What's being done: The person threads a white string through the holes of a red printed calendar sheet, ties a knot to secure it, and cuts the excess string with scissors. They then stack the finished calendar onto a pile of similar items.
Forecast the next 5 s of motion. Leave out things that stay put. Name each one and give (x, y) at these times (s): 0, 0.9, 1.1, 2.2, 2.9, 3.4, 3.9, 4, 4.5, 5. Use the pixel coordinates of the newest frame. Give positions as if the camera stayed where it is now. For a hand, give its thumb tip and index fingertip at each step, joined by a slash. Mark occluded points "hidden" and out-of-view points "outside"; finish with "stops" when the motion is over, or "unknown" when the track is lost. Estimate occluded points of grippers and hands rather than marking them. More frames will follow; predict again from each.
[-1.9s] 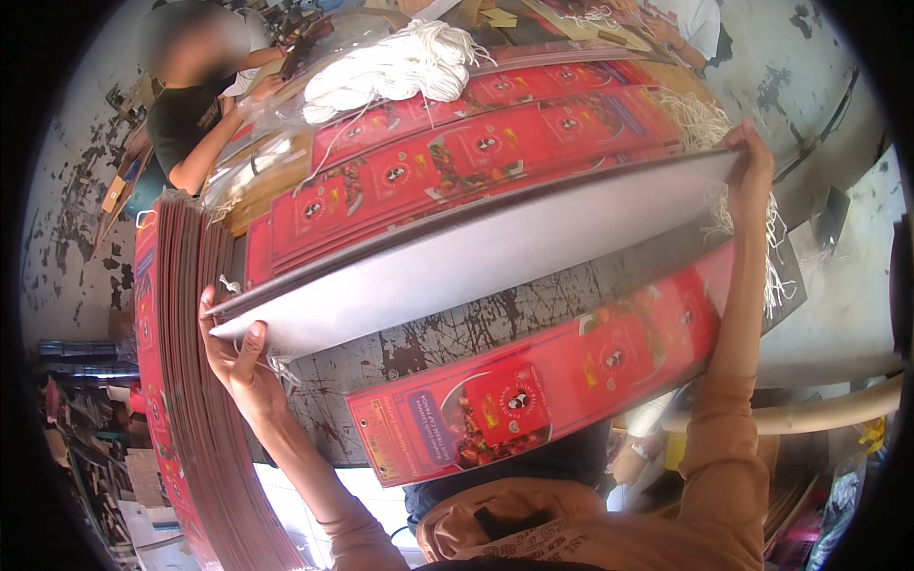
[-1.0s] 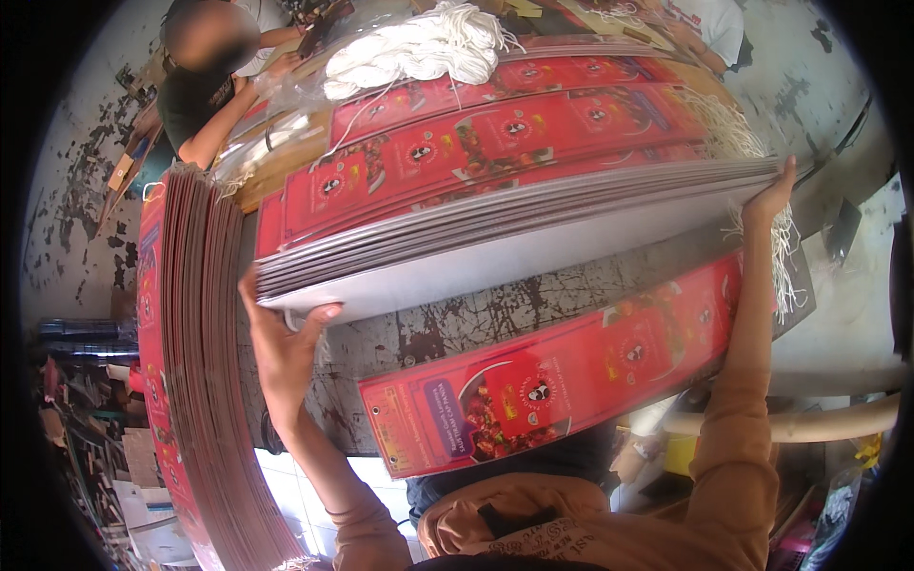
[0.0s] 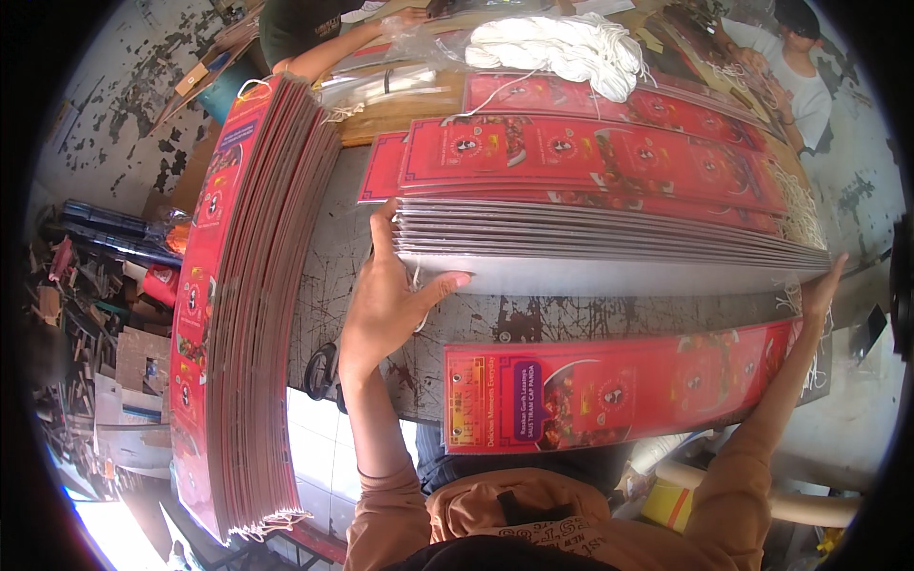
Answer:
stack of white-backed calendars: (614, 247) (598, 257) (612, 250) (613, 261) (606, 299) stops
left hand: (467, 275)/(402, 204) (424, 272)/(373, 213) (440, 269)/(389, 202) (402, 233)/(402, 208) (396, 236)/(399, 212) stops
right hand: (844, 255)/(814, 235) (819, 266)/(820, 269) (866, 246)/(863, 243) (636, 307)/(648, 269) (632, 314)/(640, 293) (643, 318)/(654, 278) (643, 312)/(660, 290) (649, 314)/(654, 285) (650, 307)/(649, 272) (652, 303)/(657, 252)

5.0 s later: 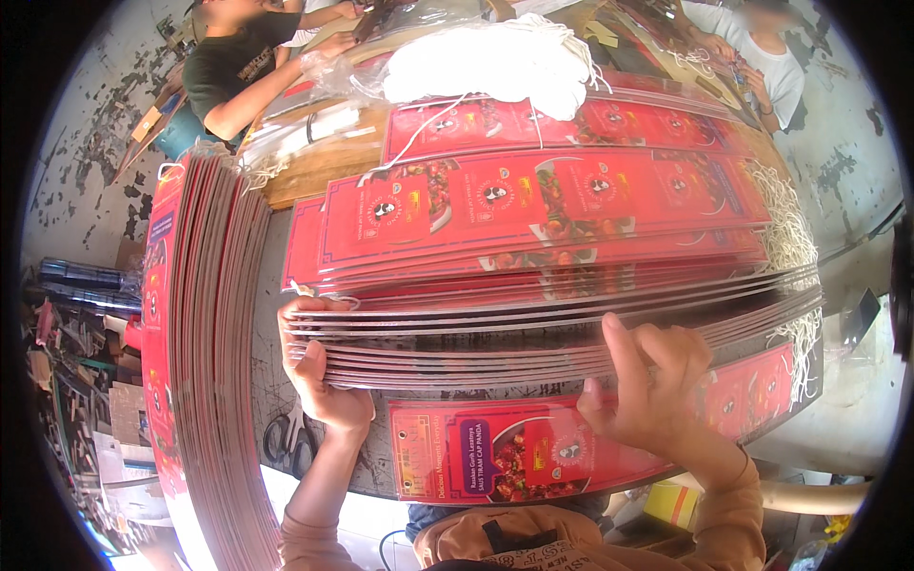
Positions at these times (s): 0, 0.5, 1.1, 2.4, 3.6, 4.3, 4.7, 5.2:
stack of white-backed calendars: (560, 340) (560, 340) (564, 355) (575, 280) stops
red printed calendar sheet: (606, 441) (606, 441) (606, 441) (606, 441) (606, 441) (600, 461) stops
white string: hidden hidden hidden hidden (559, 467) (629, 460) (630, 466) (594, 488)
left hand: (308, 347)/(315, 303) (308, 347)/(314, 302) (304, 348)/(323, 316) (393, 460)/(370, 432) (421, 498)/(407, 502) (399, 526)/(408, 533) (393, 525)/(414, 502) (402, 512)/(413, 502)
right hand: (604, 375)/(606, 326) (604, 373)/(607, 336) (595, 381)/(608, 327) (644, 386)/(668, 316) (522, 480)/(519, 474) (510, 507)/(498, 505) (500, 510)/(486, 504) (466, 537)/(438, 521)

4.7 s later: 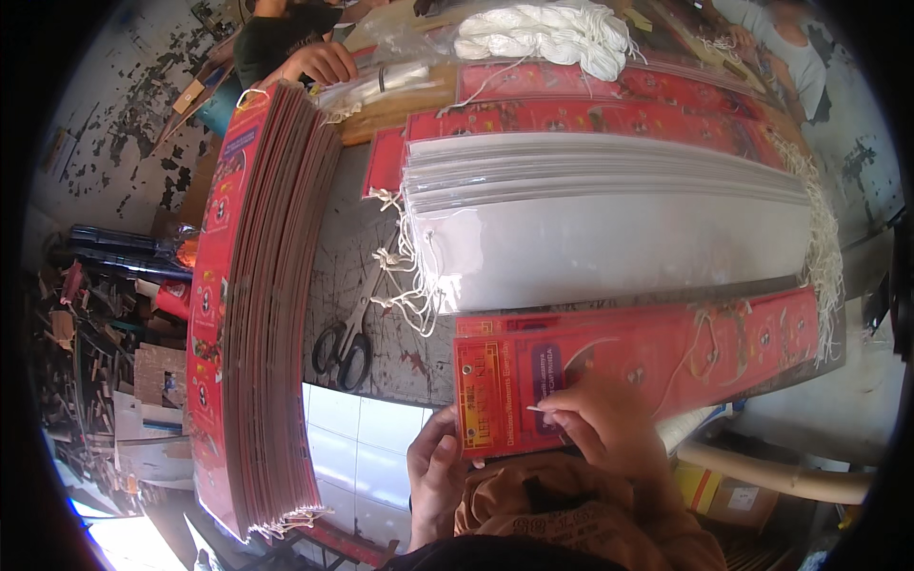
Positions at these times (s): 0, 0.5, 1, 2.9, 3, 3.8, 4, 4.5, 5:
red printed calendar sheet: (654, 368) (649, 368) (648, 370) (649, 392) (648, 392) (652, 400) stops
white string: (684, 360) (655, 373) (648, 376) (643, 432) (642, 432) (545, 488) (607, 455) (559, 429) (512, 444)
left hand: (446, 435)/(467, 415) (456, 421)/(467, 414) (456, 429)/(465, 415) (466, 427)/(469, 394) (466, 427)/(469, 394) (473, 436)/(477, 396) (474, 436)/(480, 397) (468, 415)/(481, 403) (471, 418)/(482, 401)
right hand: (558, 415)/(548, 401) (524, 443)/(502, 413) (500, 450)/(482, 420) (806, 365)/(782, 407) (808, 359)/(787, 400) (561, 503)/(560, 485) (723, 419)/(690, 440) (640, 371)/(624, 350) (518, 422)/(519, 406)

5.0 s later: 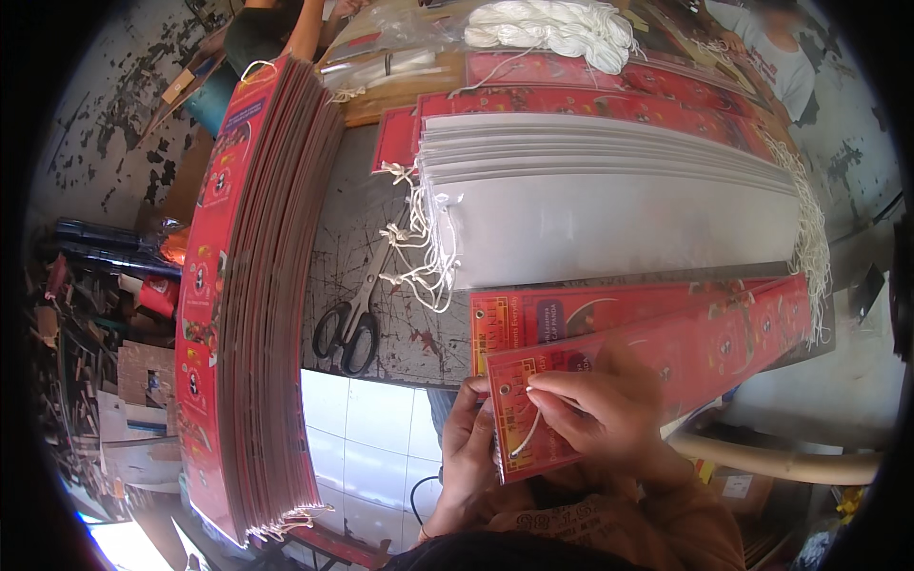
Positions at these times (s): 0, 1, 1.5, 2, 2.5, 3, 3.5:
white string: (534, 421) (518, 405) (531, 381) (469, 424) (489, 432) (494, 429) (498, 419)
left hand: (487, 398)/(497, 380) (486, 393)/(495, 376) (477, 399)/(475, 393) (403, 439)/(407, 427) (468, 452)/(456, 410) (488, 488)/(412, 393) (519, 521)/(420, 411)
right hand: (543, 395)/(547, 377) (532, 387)/(528, 369) (513, 456)/(493, 411) (507, 469)/(492, 411) (508, 439)/(506, 421) (498, 438)/(502, 418) (499, 440)/(499, 427)

